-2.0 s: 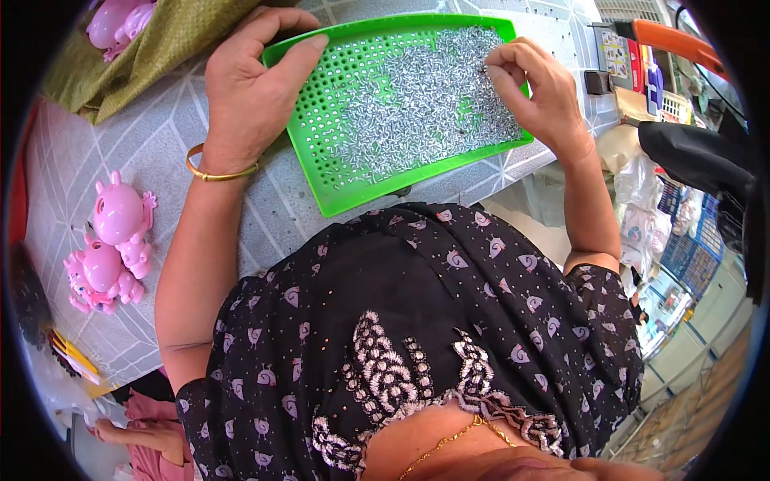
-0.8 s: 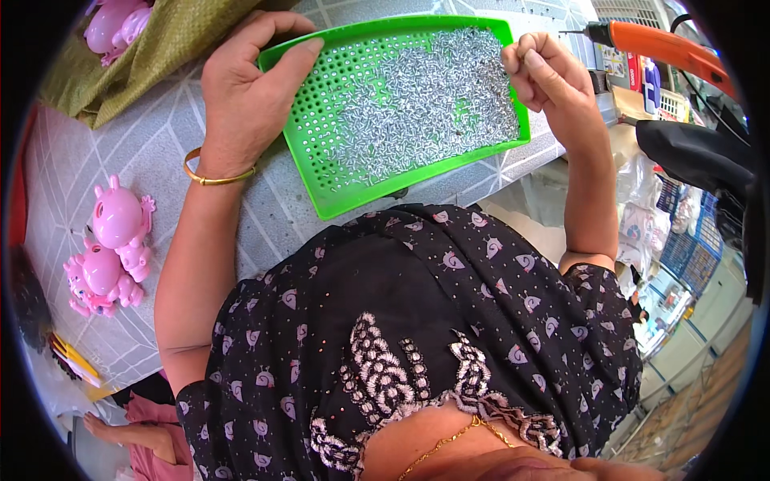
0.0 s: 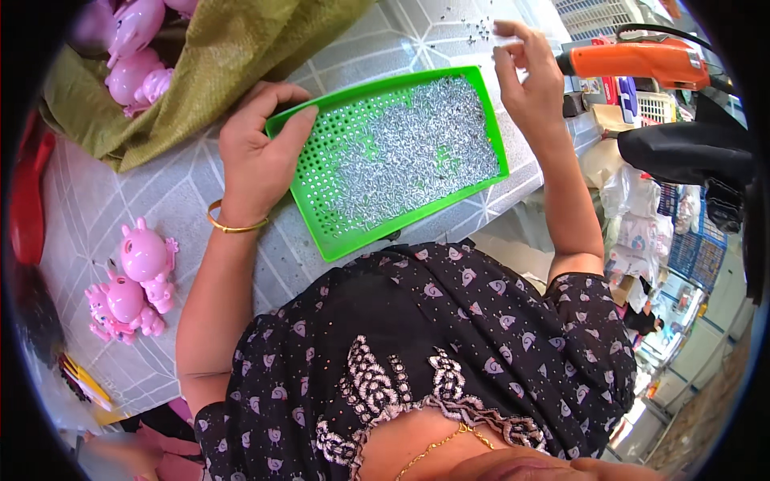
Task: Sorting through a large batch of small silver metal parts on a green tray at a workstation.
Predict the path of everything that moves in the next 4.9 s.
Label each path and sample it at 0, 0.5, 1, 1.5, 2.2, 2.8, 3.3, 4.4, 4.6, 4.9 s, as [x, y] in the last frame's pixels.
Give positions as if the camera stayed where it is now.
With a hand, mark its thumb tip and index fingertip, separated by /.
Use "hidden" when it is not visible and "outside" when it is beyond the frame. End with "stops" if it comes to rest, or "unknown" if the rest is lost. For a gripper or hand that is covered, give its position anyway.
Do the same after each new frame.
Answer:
left hand: [308, 112]/[304, 103] [299, 105]/[296, 94] [312, 117]/[312, 101] [602, 461]/[599, 442] [577, 447]/[568, 435] [472, 266]/[468, 262] [479, 265]/[473, 262] stops
right hand: [502, 47]/[500, 26] [514, 121]/[513, 108] [499, 104]/[495, 90] [486, 102]/[481, 88] [496, 123]/[493, 111] [482, 133]/[479, 126] [481, 137]/[483, 128] [535, 93]/[535, 91] [494, 146]/[495, 137] [456, 178]/[455, 169]

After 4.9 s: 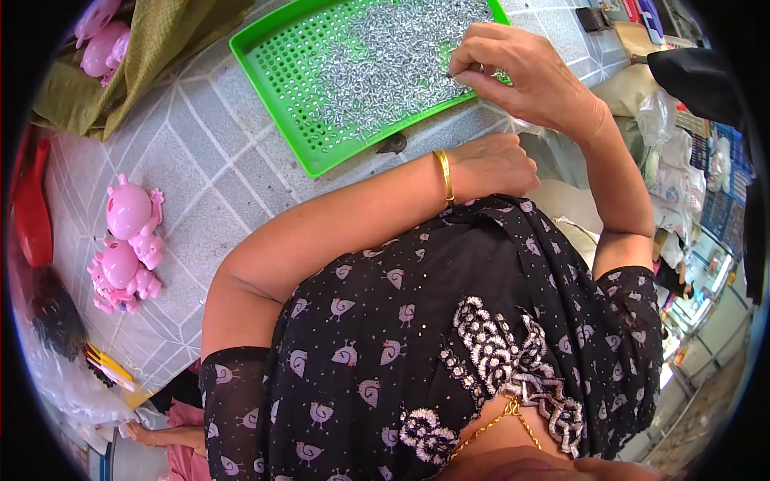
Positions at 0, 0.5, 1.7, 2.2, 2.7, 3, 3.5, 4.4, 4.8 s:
left hand: [516, 190]/[508, 184] [516, 189]/[508, 185] [535, 198]/[540, 191] outside outside stops
right hand: [468, 75]/[466, 67] [462, 73]/[460, 67] [569, 14]/[560, 8] [512, 61]/[513, 53] [511, 59]/[513, 49] [518, 50]/[520, 45] [540, 18]/[537, 15] [524, 55]/[513, 41] [498, 36]/[501, 29]

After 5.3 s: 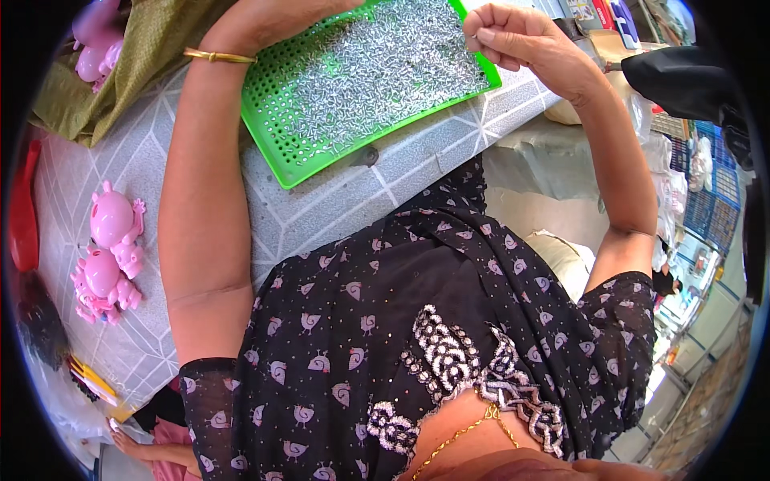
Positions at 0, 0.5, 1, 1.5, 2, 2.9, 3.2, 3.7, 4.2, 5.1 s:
right hand: [473, 35]/[461, 37] [467, 60]/[476, 56] [479, 60]/[486, 57] [458, 52]/[464, 46] [461, 66]/[467, 59] [464, 38]/[455, 53] [489, 22]/[478, 31] [472, 40]/[475, 30] [450, 55]/[442, 42] [447, 56]/[446, 48]

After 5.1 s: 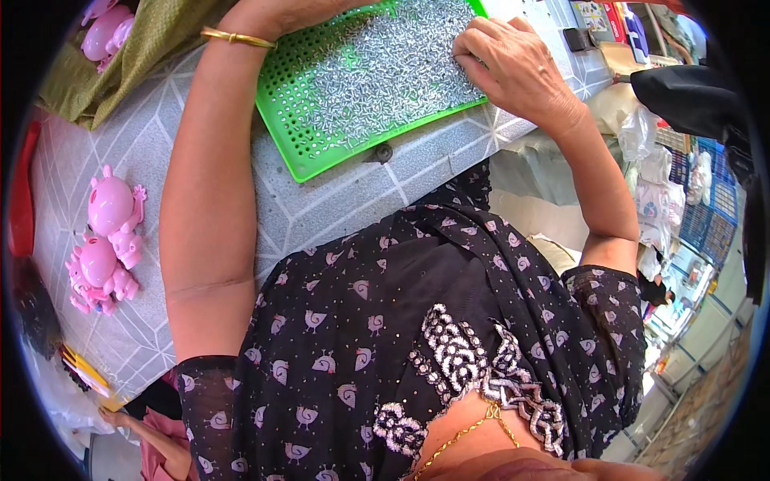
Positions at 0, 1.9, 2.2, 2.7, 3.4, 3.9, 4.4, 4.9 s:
right hand: [466, 59]/[466, 51] [512, 19]/[509, 4] [441, 65]/[435, 56] [440, 63]/[436, 53] [437, 64]/[435, 53] [470, 43]/[455, 46] [480, 31]/[460, 39] [479, 30]/[462, 47]

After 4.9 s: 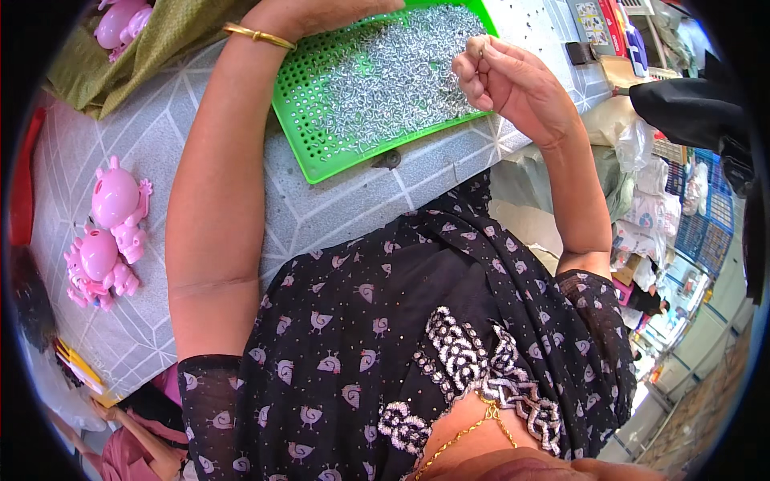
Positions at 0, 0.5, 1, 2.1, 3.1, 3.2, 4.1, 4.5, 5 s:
right hand: [489, 44]/[471, 59] [484, 61]/[467, 59] [538, 29]/[524, 27] [462, 34]/[466, 25] [486, 40]/[483, 33] [498, 33]/[496, 26] [495, 51]/[491, 34] [491, 46]/[490, 30] [468, 41]/[451, 24]

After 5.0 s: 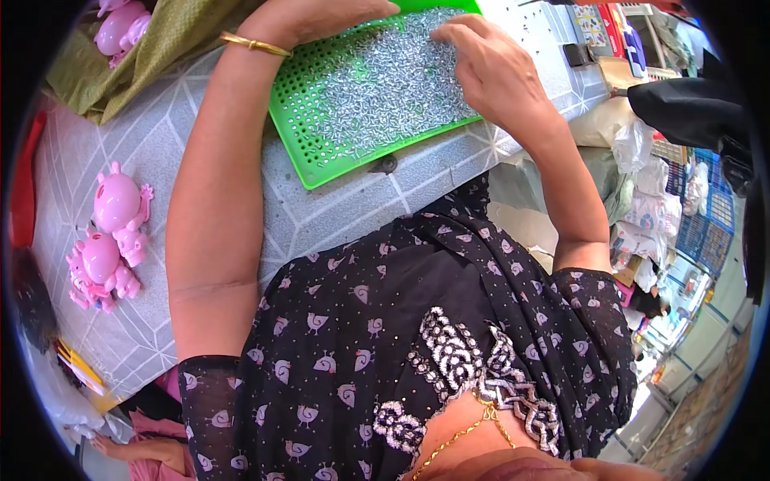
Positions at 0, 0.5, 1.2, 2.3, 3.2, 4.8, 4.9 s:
left hand: [390, 11]/[383, 1] [387, 15]/[370, 13] outside [394, 1]/[374, 5] [389, 3]/[368, 2] stops
right hand: [464, 44]/[447, 28] [483, 25]/[490, 28] [499, 13]/[509, 17] [439, 78]/[431, 62] [470, 51]/[441, 48] [491, 26]/[493, 16] [475, 29]/[476, 20]

